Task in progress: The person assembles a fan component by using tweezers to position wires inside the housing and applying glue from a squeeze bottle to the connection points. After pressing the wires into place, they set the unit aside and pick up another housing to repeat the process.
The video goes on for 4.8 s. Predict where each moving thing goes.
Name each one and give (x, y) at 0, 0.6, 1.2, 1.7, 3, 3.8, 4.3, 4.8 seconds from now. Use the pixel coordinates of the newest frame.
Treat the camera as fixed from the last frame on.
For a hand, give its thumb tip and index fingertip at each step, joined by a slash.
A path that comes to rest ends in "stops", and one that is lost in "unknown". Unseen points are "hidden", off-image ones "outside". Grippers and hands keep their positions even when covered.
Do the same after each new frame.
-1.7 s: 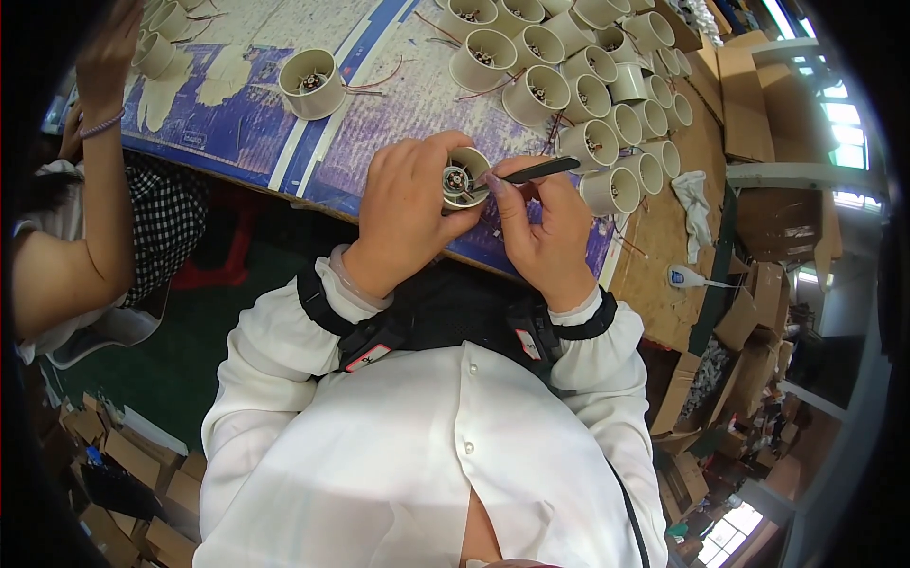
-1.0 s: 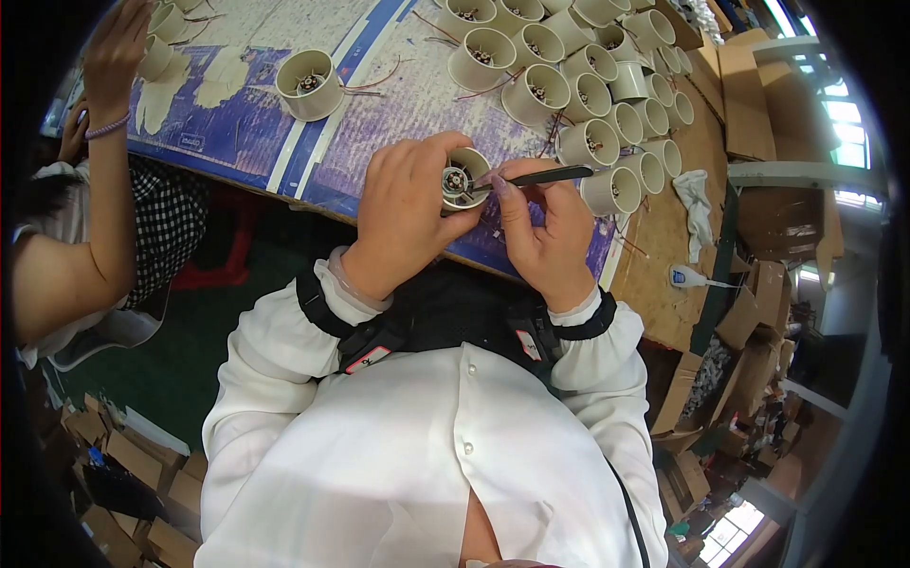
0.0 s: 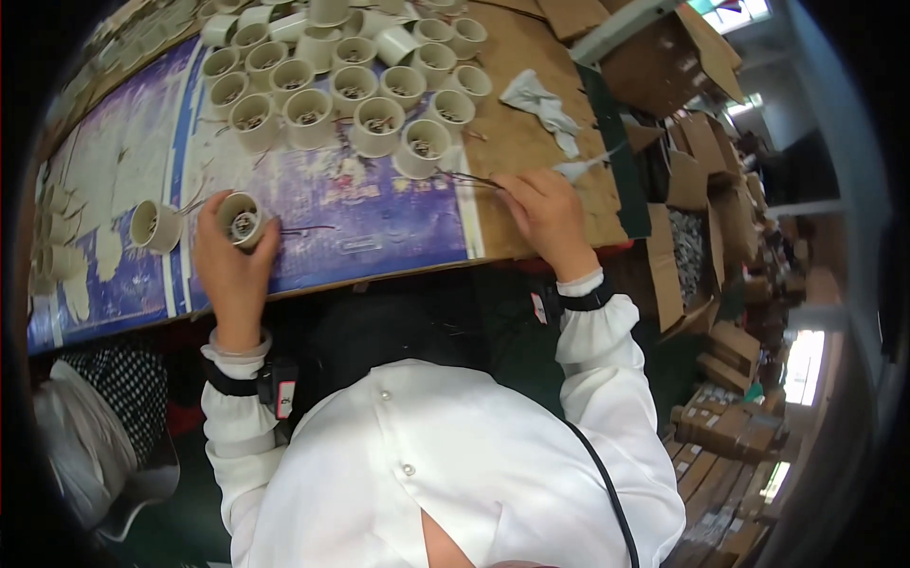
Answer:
black tweezers: (476, 180) (510, 202) stops
small glue squeeze bottle: (573, 170) (561, 167) (382, 196) (385, 224) (376, 223) (371, 220) (368, 220) (396, 211)
left hand: (267, 222)/(229, 193) (259, 201)/(219, 180) (277, 217)/(232, 190) (279, 224)/(235, 191) (285, 229)/(239, 193) (287, 227)/(242, 192) unknown
right hand: (502, 189)/(496, 178) (549, 171)/(559, 159) (399, 203)/(385, 176) (399, 234)/(391, 212) (400, 235)/(398, 211) (411, 226)/(403, 203) (411, 226)/(403, 203) (422, 227)/(427, 201)

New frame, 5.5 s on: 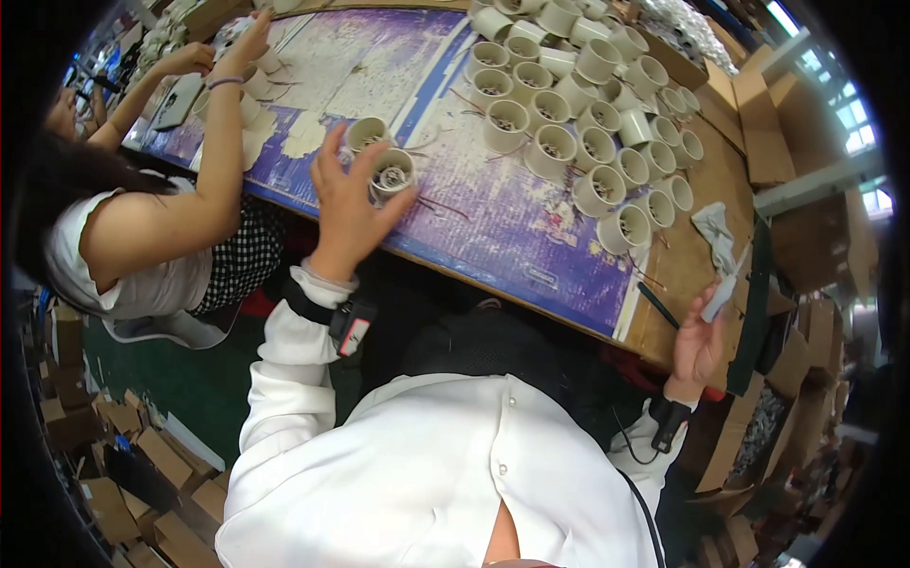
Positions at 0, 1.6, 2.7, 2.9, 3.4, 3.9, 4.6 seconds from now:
cream cylindrical fan housing with wires: (392, 175) (370, 140) stops
cream cylindrical fan housing with wires: (624, 229) (581, 234) (508, 222) (503, 225) (496, 221) (489, 214) (499, 222)
small glue squeeze bottle: (718, 298) (690, 263) stops
left hand: (407, 189)/(379, 142) (525, 266)/(540, 196) (518, 242)/(518, 188) (502, 258)/(509, 186) (500, 248)/(504, 187) (503, 240)/(496, 179) (504, 244)/(522, 198)
right hand: (719, 314)/(715, 279) (628, 251)/(638, 247) (704, 271)/(726, 258) (602, 271)/(607, 255) (524, 261)/(531, 233) (522, 256)/(532, 231) (526, 256)/(528, 245)

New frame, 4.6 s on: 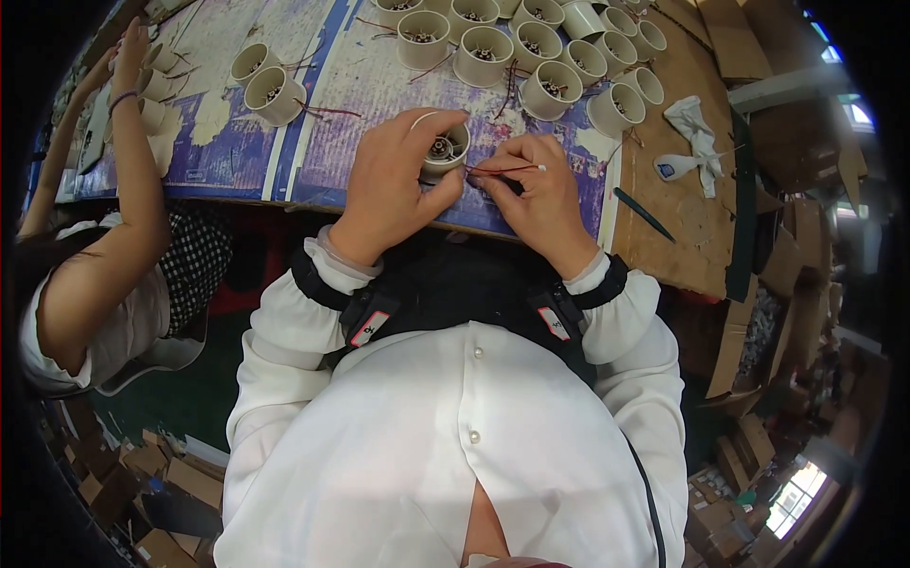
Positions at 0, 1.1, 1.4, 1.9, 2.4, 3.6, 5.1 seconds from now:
cream cylindrical fan housing with wires: (442, 148) (434, 144) (428, 140) (428, 144) (424, 137) (427, 138) (393, 114)
black tweezers: (644, 214) (644, 214) (644, 214) (644, 214) (644, 214) (635, 194) (477, 147)
left hand: (454, 171)/(462, 115) (447, 171)/(439, 101) (445, 171)/(426, 102) (451, 176)/(424, 109) (448, 164)/(421, 100) (439, 156)/(433, 105) (430, 138)/(398, 83)
right hand: (483, 180)/(483, 167) (475, 169)/(476, 146) (475, 166)/(473, 152) (476, 164)/(474, 153) (474, 171)/(470, 159) (647, 210)/(645, 190) (464, 160)/(459, 143)

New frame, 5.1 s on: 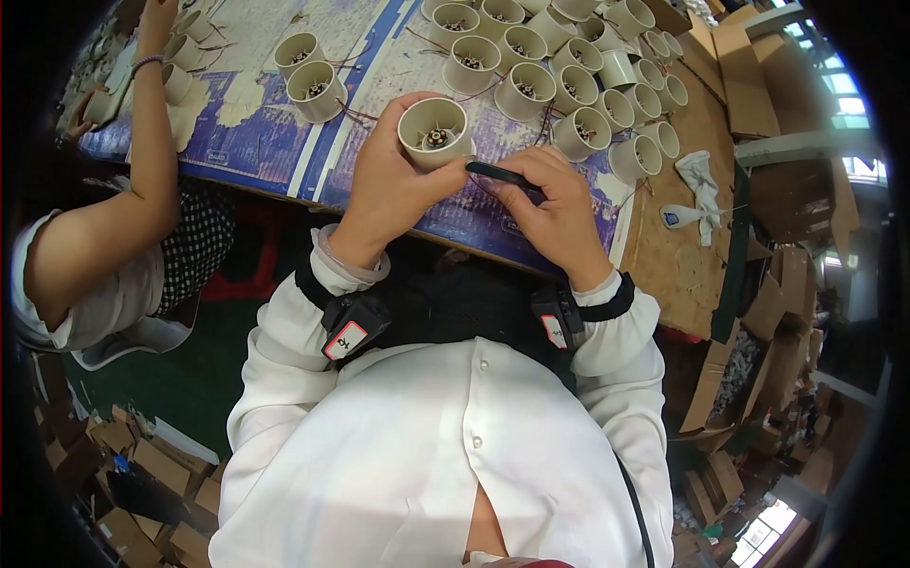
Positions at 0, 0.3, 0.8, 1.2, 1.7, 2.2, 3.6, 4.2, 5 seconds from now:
cream cylindrical fan housing with wires: (435, 133) (428, 128) (424, 125) (422, 128) (453, 161) stops
black tweezers: (508, 177) (511, 172) (518, 180) (524, 190) (626, 171) (523, 157) (509, 140) (507, 144) (501, 172)
left hand: (466, 163)/(442, 103) (465, 150)/(437, 100) (456, 145)/(431, 97) (463, 144)/(432, 101) (464, 184)/(452, 127) stops
right hand: (493, 189)/(491, 171) (492, 187)/(496, 172) (501, 180)/(507, 168) (505, 193)/(510, 182) (596, 159)/(582, 148) (497, 166)/(497, 151) (475, 162)/(485, 142) (475, 161)/(486, 145) (469, 180)/(476, 163)

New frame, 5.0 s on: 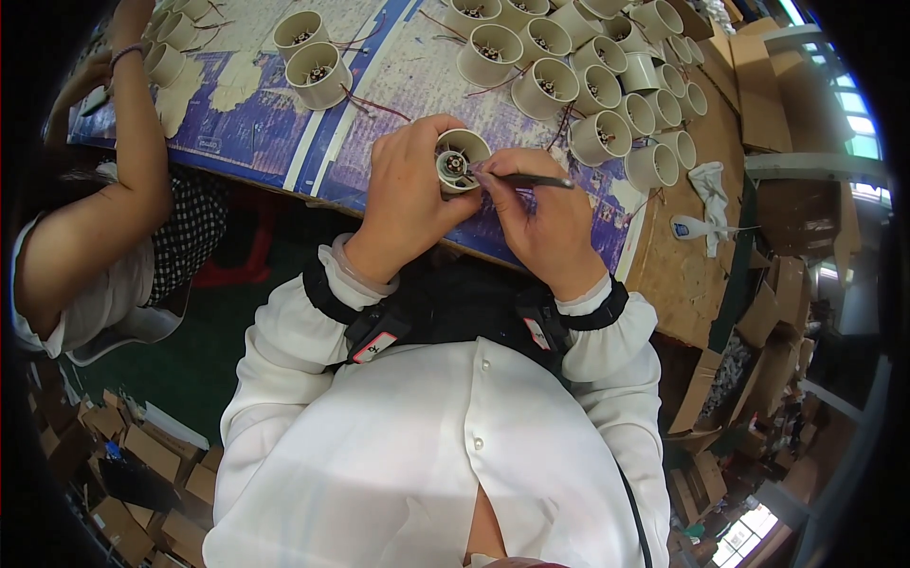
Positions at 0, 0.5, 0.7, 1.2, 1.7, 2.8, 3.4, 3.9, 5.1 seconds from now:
black tweezers: (522, 179) (537, 161) (532, 157) (518, 155) (523, 151) (531, 157) (532, 158) (533, 156) (516, 166)
right hand: (482, 182)/(492, 164) (492, 170)/(503, 152) (489, 169)/(499, 151) (480, 166)/(491, 150) (486, 164)/(494, 147) (490, 167)/(502, 151) (492, 166)/(502, 151) (492, 165)/(503, 150) (481, 172)/(487, 156)

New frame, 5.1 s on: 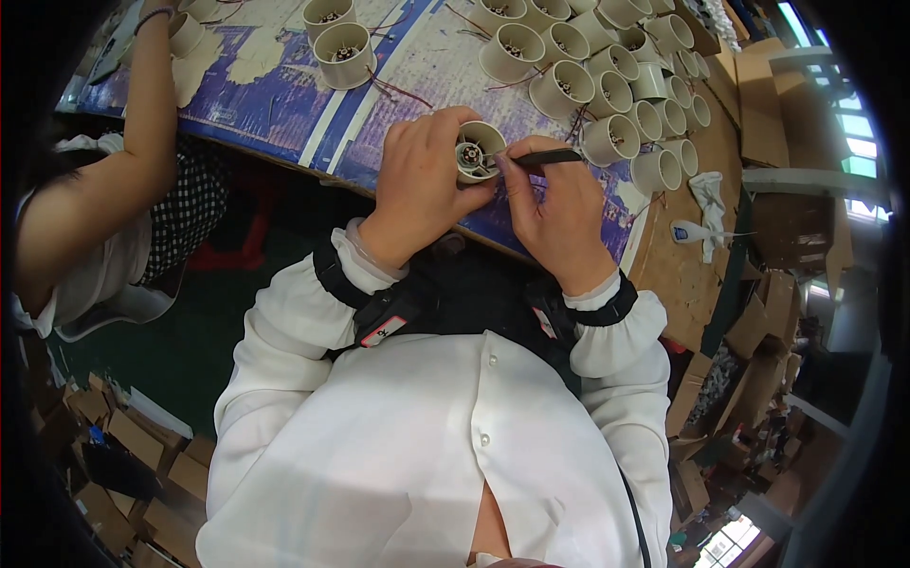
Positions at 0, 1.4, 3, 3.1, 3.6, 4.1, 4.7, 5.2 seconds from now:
cream cylindrical fan housing with wires: (478, 152) (460, 137) (466, 140) (468, 140) (478, 144) stops
black tweezers: (536, 159) (594, 216) (594, 216) (594, 216) (594, 216) hidden hidden hidden
small glue squeeze bottle: (690, 231) (658, 240) (577, 236) (575, 233) (579, 223) (588, 223) stops
left hand: (487, 178)/(478, 120) (480, 156)/(457, 100) (475, 162)/(460, 107) (475, 162)/(463, 105) (481, 168)/(470, 109) stops
right hand: (502, 163)/(510, 147) (649, 243)/(660, 230) (574, 251)/(575, 217) (573, 249)/(573, 214) (585, 239)/(588, 207) (593, 243)/(601, 208) stops

